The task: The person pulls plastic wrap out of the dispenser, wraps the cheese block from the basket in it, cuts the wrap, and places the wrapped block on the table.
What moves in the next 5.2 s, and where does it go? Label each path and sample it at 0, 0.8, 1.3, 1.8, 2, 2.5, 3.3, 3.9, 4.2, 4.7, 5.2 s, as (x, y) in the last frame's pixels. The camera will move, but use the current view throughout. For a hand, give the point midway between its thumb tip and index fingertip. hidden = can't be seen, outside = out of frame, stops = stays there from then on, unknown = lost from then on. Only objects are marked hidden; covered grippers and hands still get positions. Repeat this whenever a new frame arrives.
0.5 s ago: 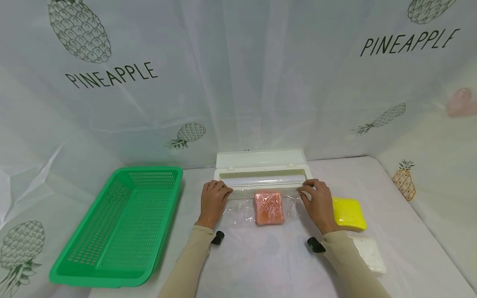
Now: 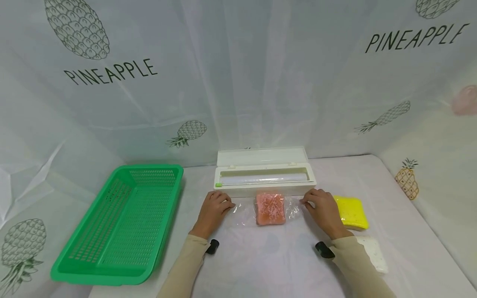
pink cheese block: (270, 209) (270, 209) (270, 209) (269, 209) (269, 209) (273, 211) (265, 234) (263, 234) (264, 234) (266, 236) (266, 237)
clear plastic wrap sheet: (265, 209) (267, 208) (267, 207) (269, 208) (269, 209) (264, 207) (265, 235) (263, 232) stops
right hand: (306, 206) (309, 202) (281, 198) (278, 203) (277, 204) (279, 205) (285, 242) (275, 260) (275, 257) (278, 247) (276, 239)

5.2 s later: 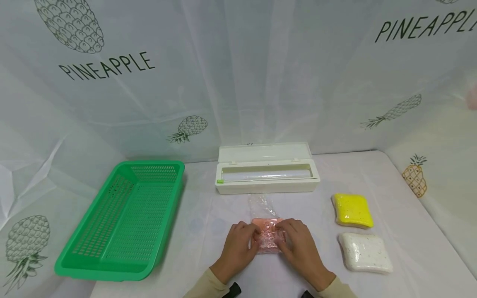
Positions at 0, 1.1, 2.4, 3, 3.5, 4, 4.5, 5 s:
pink cheese block: (268, 235) (269, 241) (269, 244) stops
clear plastic wrap sheet: (266, 228) (268, 231) (266, 232) (269, 240) (270, 247) stops
left hand: (262, 242) (264, 258) (257, 217) (262, 226) (263, 249) (264, 258) stops
right hand: (278, 238) (277, 256) (276, 213) (280, 230) (280, 244) (276, 258) stops

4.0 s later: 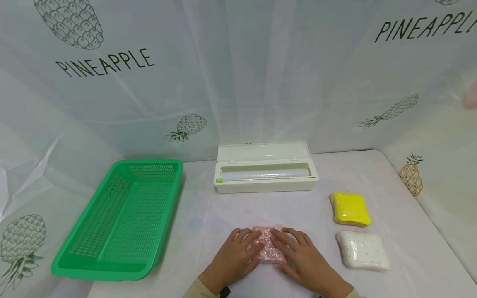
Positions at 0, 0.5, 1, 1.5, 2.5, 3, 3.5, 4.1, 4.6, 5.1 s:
pink cheese block: (268, 245) (268, 243) (268, 245) (269, 244) (269, 249) (268, 245) (264, 240) (263, 245) (270, 242) (273, 236)
clear plastic wrap sheet: (268, 245) (268, 243) (268, 245) (269, 244) (269, 249) (268, 246) (264, 240) (263, 245) (270, 242) (273, 236)
left hand: (263, 257) (263, 255) (262, 257) (264, 263) (263, 253) (257, 234) (251, 231) (259, 246) (259, 244) (268, 241)
right hand: (276, 256) (273, 257) (276, 257) (278, 259) (278, 255) (282, 235) (281, 244) (277, 252) (285, 246) (285, 238)

